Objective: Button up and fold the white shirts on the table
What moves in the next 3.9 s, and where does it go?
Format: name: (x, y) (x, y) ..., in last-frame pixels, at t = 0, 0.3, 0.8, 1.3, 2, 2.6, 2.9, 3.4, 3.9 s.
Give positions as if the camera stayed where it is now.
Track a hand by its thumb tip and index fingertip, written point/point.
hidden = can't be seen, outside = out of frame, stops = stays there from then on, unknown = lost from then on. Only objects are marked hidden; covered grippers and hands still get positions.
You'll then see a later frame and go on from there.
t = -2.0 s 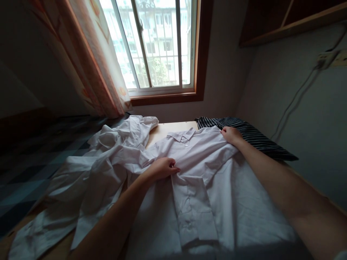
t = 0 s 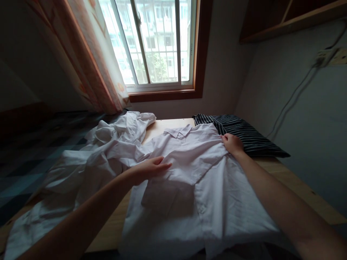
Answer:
left hand: (174, 164)/(168, 170) (159, 190)/(148, 197) (151, 196)/(148, 188) unknown
right hand: (222, 136)/(222, 140) (222, 136)/(222, 140) (221, 136)/(222, 140) (221, 137)/(222, 140) (222, 135)/(222, 140) (211, 129)/(215, 133) (212, 125)/(213, 129) (205, 132)/(204, 129) (199, 152)/(195, 145)

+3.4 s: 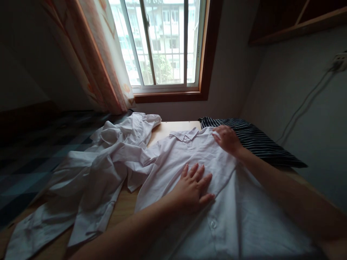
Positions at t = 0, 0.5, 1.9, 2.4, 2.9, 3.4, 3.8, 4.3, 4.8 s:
right hand: (214, 136)/(212, 133) (207, 157)/(202, 150) (211, 135)/(216, 131) (217, 135)/(217, 132) (207, 155)/(201, 149) (212, 158)/(211, 150) (214, 155)/(215, 147) (217, 153)/(220, 146) (223, 151)/(225, 143)

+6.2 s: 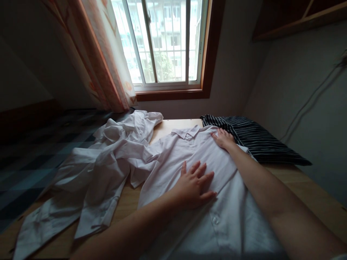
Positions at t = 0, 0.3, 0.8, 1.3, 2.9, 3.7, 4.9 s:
right hand: (212, 132)/(218, 129) (214, 133)/(214, 128) (203, 153)/(204, 145) (211, 147)/(212, 140) (212, 148)/(213, 141) (221, 138)/(218, 153) (219, 153)/(220, 153)

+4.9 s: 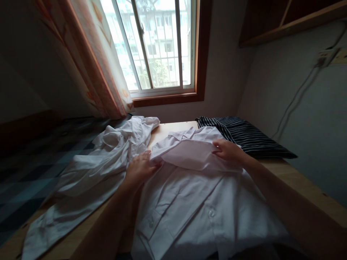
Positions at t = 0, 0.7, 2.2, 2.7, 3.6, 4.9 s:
right hand: (213, 152)/(215, 152) (237, 134)/(234, 133) (214, 150)/(225, 154) (223, 170)/(224, 171) (215, 169)/(220, 170) (216, 164)/(221, 166)

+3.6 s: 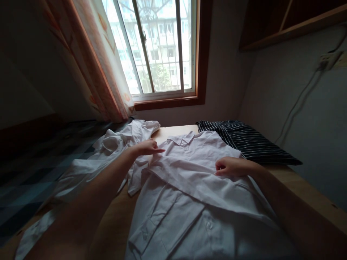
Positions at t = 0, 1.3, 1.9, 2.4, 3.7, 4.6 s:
left hand: (165, 151)/(153, 156) (152, 144)/(150, 144) (153, 145)/(154, 145) (148, 175)/(150, 168) (137, 186)/(144, 184) (154, 151)/(152, 152)
right hand: (215, 175)/(221, 176) (217, 170)/(221, 172) (215, 169)/(219, 171) (215, 169)/(218, 171) (214, 167)/(216, 169) (212, 169)/(216, 171)

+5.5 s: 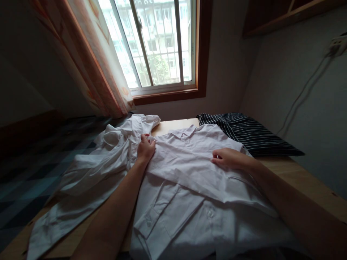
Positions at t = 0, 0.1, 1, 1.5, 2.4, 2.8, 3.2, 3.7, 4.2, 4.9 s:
left hand: (154, 140)/(148, 135) (152, 140)/(148, 135) (154, 147)/(157, 147) (161, 154)/(156, 147) (159, 149)/(154, 143) (150, 153)/(147, 151) (152, 152)/(147, 155) (152, 151)/(150, 153) (154, 151)/(151, 150) (155, 150)/(152, 155)
right hand: (212, 161)/(216, 163) (212, 161)/(215, 163) (210, 156)/(217, 160) (209, 157)/(216, 160) (210, 158)/(218, 160) (211, 157)/(218, 160) (211, 157)/(218, 160) (212, 155)/(221, 158) (214, 160)/(226, 161) (224, 166)/(227, 164)

